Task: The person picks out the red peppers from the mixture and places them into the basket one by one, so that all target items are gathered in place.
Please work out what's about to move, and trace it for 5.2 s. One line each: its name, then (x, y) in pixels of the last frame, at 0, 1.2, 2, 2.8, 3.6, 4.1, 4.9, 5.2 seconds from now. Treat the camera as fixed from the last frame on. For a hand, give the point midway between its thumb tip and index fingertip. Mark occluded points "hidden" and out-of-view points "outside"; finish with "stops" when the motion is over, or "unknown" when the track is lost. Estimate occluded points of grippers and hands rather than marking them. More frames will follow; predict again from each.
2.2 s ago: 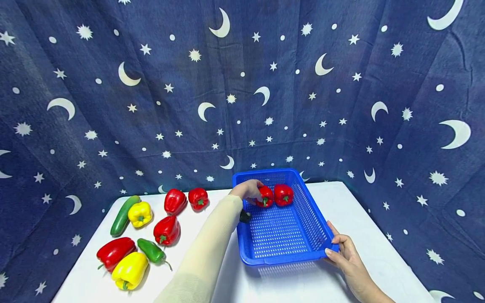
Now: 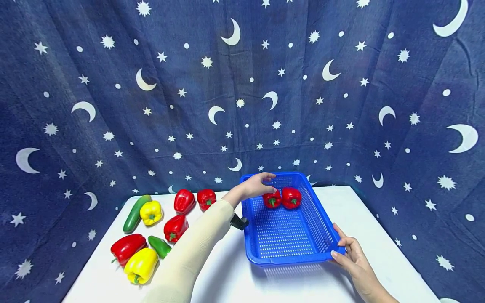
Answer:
left hand: (279, 184) (276, 188) (253, 193) (204, 195) (179, 210) (176, 221) (179, 224) (181, 224)

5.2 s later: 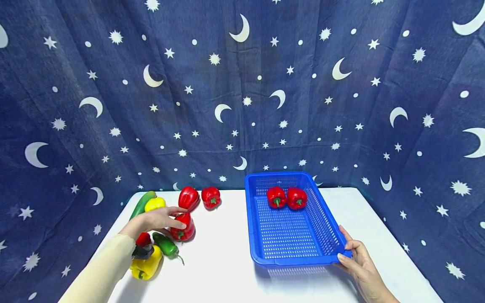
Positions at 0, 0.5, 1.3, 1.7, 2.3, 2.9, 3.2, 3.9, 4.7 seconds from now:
red bell pepper: (182, 227) (185, 228) (186, 228) (185, 228) (185, 228) (186, 228) (187, 220) (214, 209) (240, 209)
left hand: (186, 222) (189, 220) (187, 226) (187, 227) (186, 228) (187, 226) (188, 216) (213, 205) (239, 206)

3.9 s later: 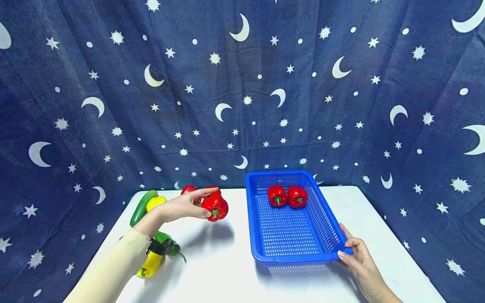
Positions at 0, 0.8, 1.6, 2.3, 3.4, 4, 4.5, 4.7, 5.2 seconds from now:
red bell pepper: (214, 207) (239, 207) (267, 212) (284, 213) (307, 211) (307, 207) (309, 213) (308, 216) (305, 219)
left hand: (214, 203) (239, 204) (268, 208) (287, 211) (311, 210) (309, 205) (311, 212) (310, 215) (307, 217)

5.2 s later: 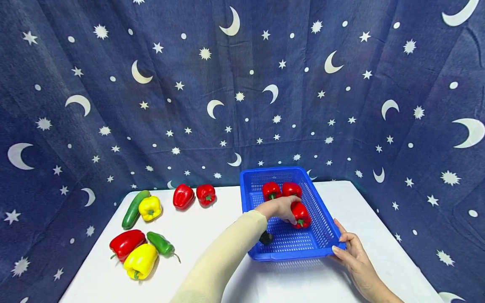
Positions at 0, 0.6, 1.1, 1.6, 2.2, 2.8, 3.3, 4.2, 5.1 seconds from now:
left hand: (301, 213) (301, 212) (299, 211) (298, 209) (301, 200) (298, 196) (289, 197) (265, 201) (219, 193)

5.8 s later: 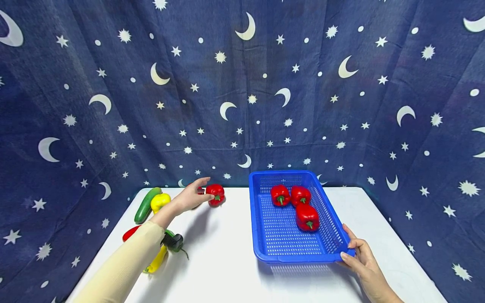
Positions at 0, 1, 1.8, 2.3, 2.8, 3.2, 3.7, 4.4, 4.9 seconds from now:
red bell pepper: (215, 195) (215, 195) (222, 201) (224, 207) stops
left hand: (212, 187) (216, 190) (220, 198) (223, 202) stops

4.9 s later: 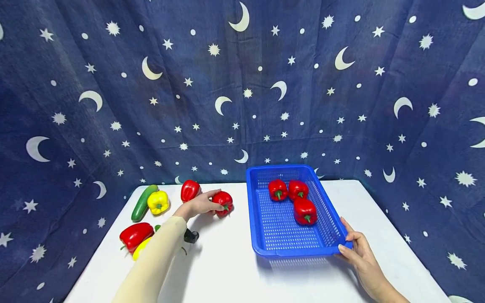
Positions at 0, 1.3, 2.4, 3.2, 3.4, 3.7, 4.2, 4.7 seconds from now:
red bell pepper: (222, 203) (230, 182) (262, 193) (280, 201) (280, 203) (284, 207) (285, 212) (283, 213)
left hand: (223, 201) (230, 179) (263, 190) (282, 199) (284, 201) (287, 205) (289, 210) (287, 212)

